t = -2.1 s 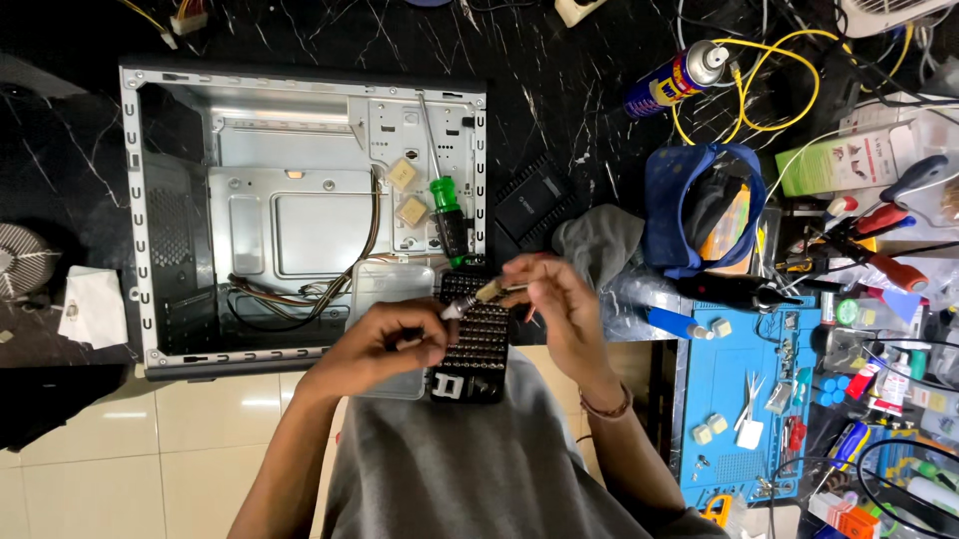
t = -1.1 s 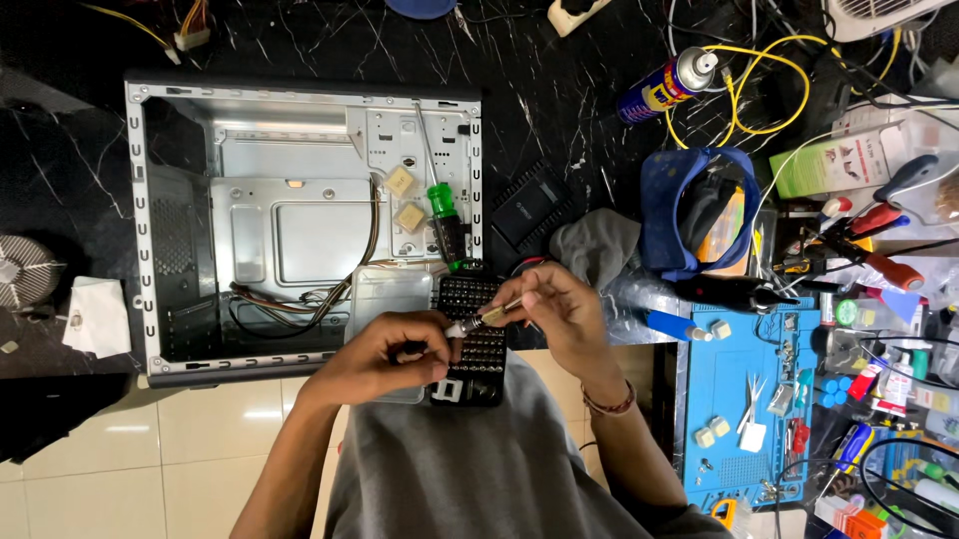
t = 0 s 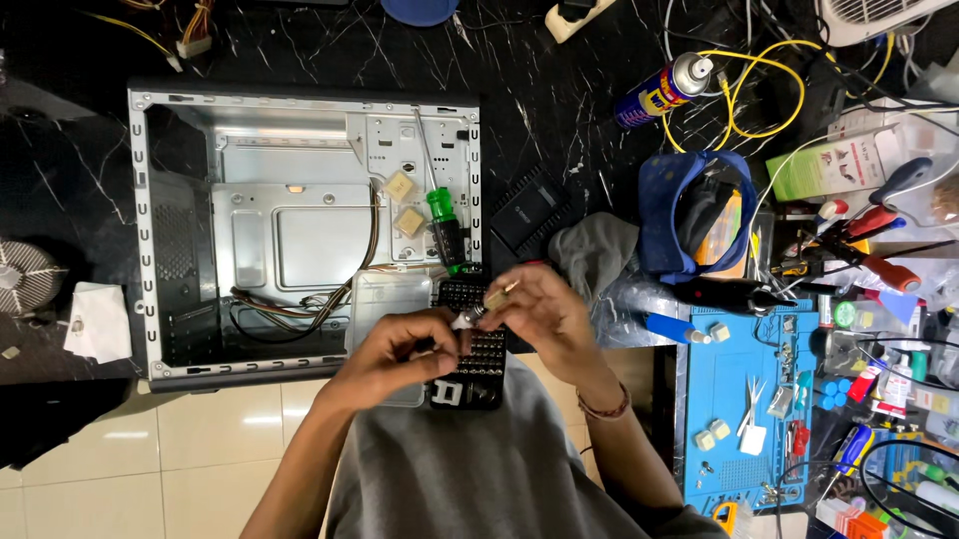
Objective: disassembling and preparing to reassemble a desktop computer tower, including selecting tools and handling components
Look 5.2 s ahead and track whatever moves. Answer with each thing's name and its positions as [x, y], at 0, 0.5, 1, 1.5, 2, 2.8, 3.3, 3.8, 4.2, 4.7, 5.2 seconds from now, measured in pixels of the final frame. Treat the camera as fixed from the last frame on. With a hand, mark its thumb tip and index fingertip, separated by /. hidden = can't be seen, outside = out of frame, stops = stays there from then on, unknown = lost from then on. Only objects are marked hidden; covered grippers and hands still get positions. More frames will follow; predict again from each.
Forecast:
precision screwdriver with tan collar: [482, 307] [484, 330] [517, 378] [518, 392] [525, 397] [523, 393] [522, 392] [535, 337] [512, 345] [509, 346] [494, 350]
left hand: [463, 355]/[461, 364] [466, 321]/[475, 319] [453, 303]/[464, 303] [462, 316]/[473, 319] [468, 320]/[477, 321] [467, 317]/[474, 323] [458, 311]/[467, 311] [404, 292]/[410, 302] [408, 289]/[412, 297] stops
right hand: [482, 317]/[478, 288] [480, 324]/[471, 312] [500, 360]/[483, 361] [497, 361]/[476, 362] [504, 360]/[484, 372] [498, 348]/[489, 375] [489, 352]/[476, 361] [477, 339]/[498, 351] [490, 346]/[502, 358] [492, 350]/[499, 356] [473, 347]/[485, 349]

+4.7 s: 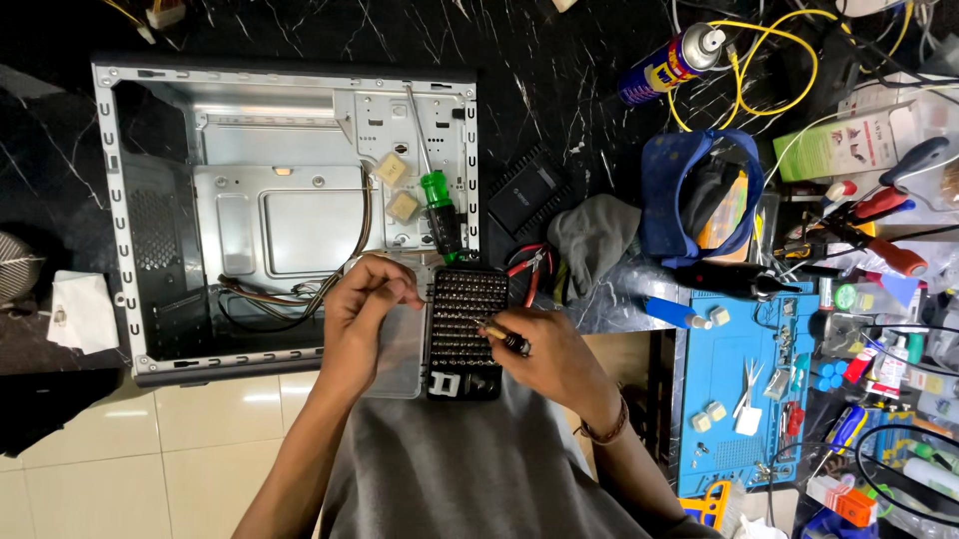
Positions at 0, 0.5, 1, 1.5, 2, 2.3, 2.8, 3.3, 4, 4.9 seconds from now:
precision screwdriver with tan collar: [506, 338] [491, 341] [479, 341] [514, 340] [514, 346] [513, 345] [518, 341] [521, 340] [544, 332] [548, 326]
left hand: [399, 278]/[404, 287] [402, 276]/[408, 288] [403, 280]/[408, 288] [437, 302]/[446, 309] [454, 320]/[466, 320] [456, 323]/[463, 327] [463, 323]/[465, 327] [465, 324]/[466, 329] [440, 301]/[448, 298] [470, 318]/[479, 314]
right hand: [489, 342]/[496, 348] [470, 339]/[482, 340] [478, 333]/[479, 339] [469, 337]/[477, 320] [465, 333]/[475, 326] [465, 336]/[475, 330] [470, 337]/[481, 327] [469, 336]/[492, 325] [505, 310]/[500, 302] [511, 302]/[505, 299]

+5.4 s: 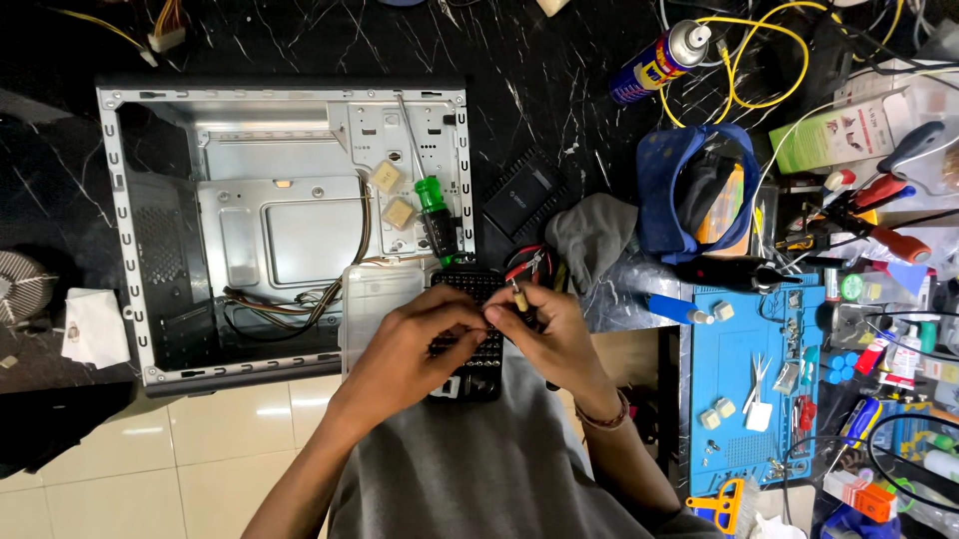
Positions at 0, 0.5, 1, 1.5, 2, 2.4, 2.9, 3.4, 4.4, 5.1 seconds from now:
precision screwdriver with tan collar: [529, 322] [528, 329] [527, 337] [506, 345] hidden hidden hidden [533, 326] [524, 346] [530, 337]
left hand: [479, 334]/[489, 330] [450, 316]/[453, 313] [445, 315]/[451, 310] [444, 312]/[449, 308] [443, 314]/[449, 306] [444, 311]/[450, 308] [448, 311]/[454, 306] [447, 313]/[450, 309] [453, 314]/[460, 313] [460, 319]/[467, 317]
right hand: [483, 311]/[482, 306] [521, 292]/[498, 305] [475, 333]/[466, 313] [460, 331]/[450, 329] [466, 330]/[464, 334] [461, 338]/[460, 341] [454, 333]/[466, 319] [497, 331]/[494, 320] [490, 339]/[494, 335] [465, 326]/[473, 319]

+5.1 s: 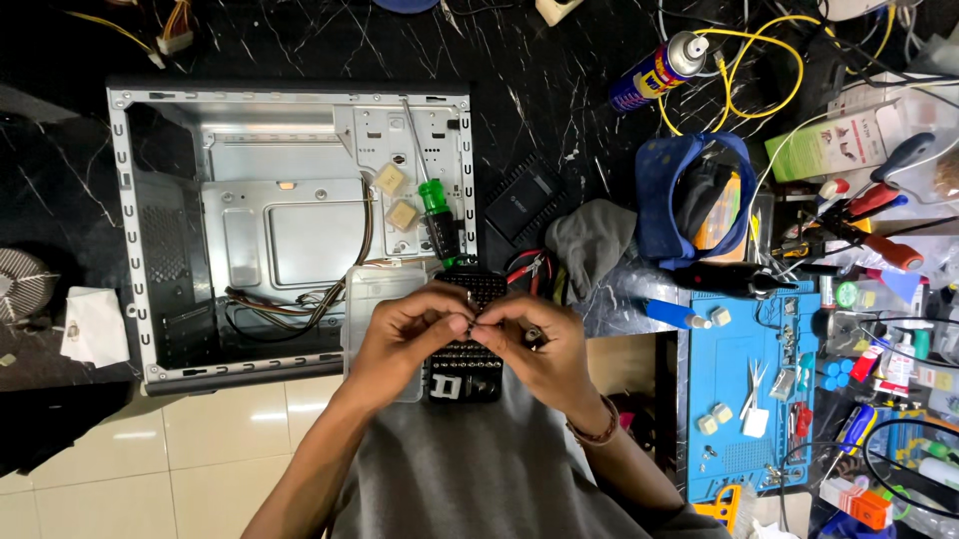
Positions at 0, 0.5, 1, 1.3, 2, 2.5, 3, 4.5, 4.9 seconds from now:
precision screwdriver with tan collar: [532, 338] [528, 337] [529, 339] [528, 337] [540, 340] [528, 328] [520, 344] [556, 307] [549, 333]
left hand: [463, 320]/[470, 319] [468, 324]/[471, 318] [471, 319]/[474, 317] [471, 317]/[474, 315] [457, 322]/[464, 320] [461, 342]/[472, 342] [435, 313]/[437, 311] [441, 311]/[447, 310] [442, 302]/[448, 303]
right hand: [468, 326]/[476, 320] [475, 319]/[478, 314] [482, 324]/[488, 314] [481, 317]/[485, 307] [513, 307]/[500, 311] [477, 315]/[467, 310] [480, 325]/[463, 320] [523, 281]/[509, 280] [523, 305]/[497, 302]

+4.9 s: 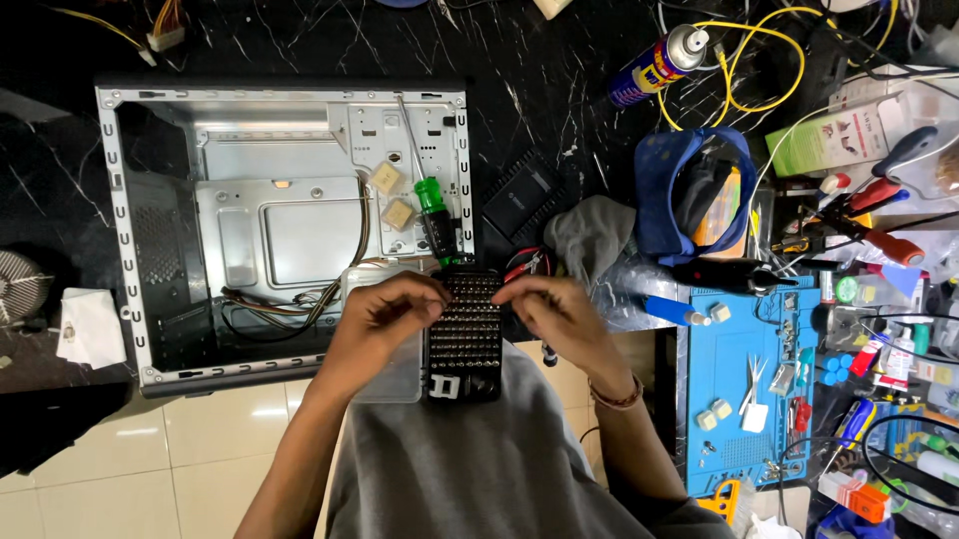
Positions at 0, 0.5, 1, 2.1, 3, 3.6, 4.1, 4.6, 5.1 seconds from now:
precision screwdriver with tan collar: [548, 332] [541, 329] [532, 344] [544, 335] [537, 348] [536, 360] stops
left hand: [439, 303]/[446, 304] [446, 305]/[450, 306] [447, 305]/[453, 306] [471, 333]/[474, 329] [473, 328]/[481, 323] [480, 342]/[486, 342] [467, 319]/[475, 327] stops
right hand: [522, 304]/[496, 302] [499, 301]/[486, 302] [498, 344]/[494, 340] [494, 325]/[493, 319] [490, 336]/[476, 340] [489, 347]/[471, 360] [489, 336]/[479, 355] [489, 337]/[489, 364] [484, 332]/[484, 363]

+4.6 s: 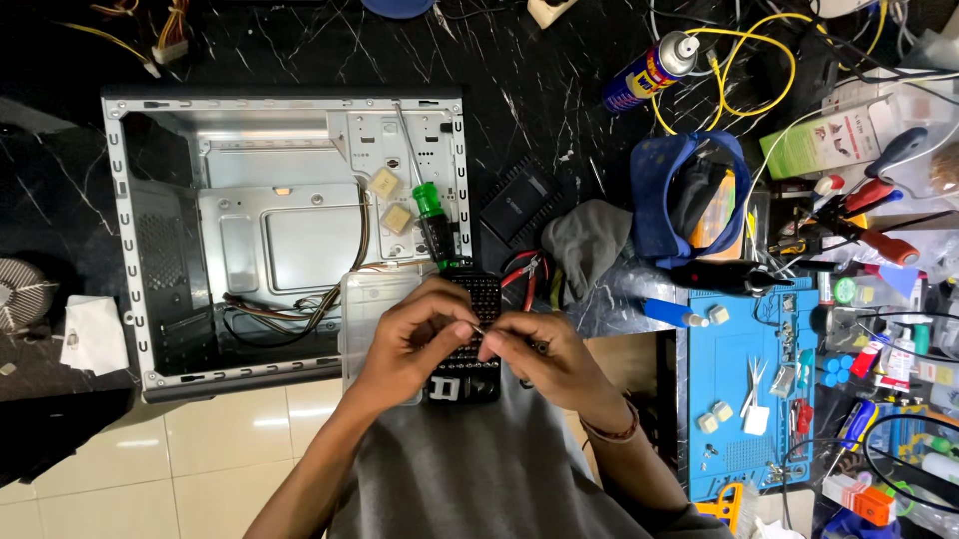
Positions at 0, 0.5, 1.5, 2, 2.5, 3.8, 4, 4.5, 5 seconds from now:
precision screwdriver with tan collar: [533, 356] [532, 355] [540, 348] [535, 350] [520, 357] [450, 342] [425, 330] [440, 333] [441, 331]
left hand: [467, 319]/[473, 322] [468, 320]/[472, 321] [443, 299]/[454, 296] [480, 328]/[484, 325] [452, 300]/[458, 300] [462, 328]/[465, 332] [434, 313]/[438, 321] [456, 317]/[457, 320] [458, 315]/[461, 318]
right hand: [487, 336]/[487, 364] [483, 332]/[483, 362] [490, 329]/[487, 348] [491, 319]/[487, 346] [505, 320]/[484, 327] [512, 300]/[492, 290] [508, 309]/[498, 300] [484, 333]/[482, 334] [485, 333]/[483, 334]

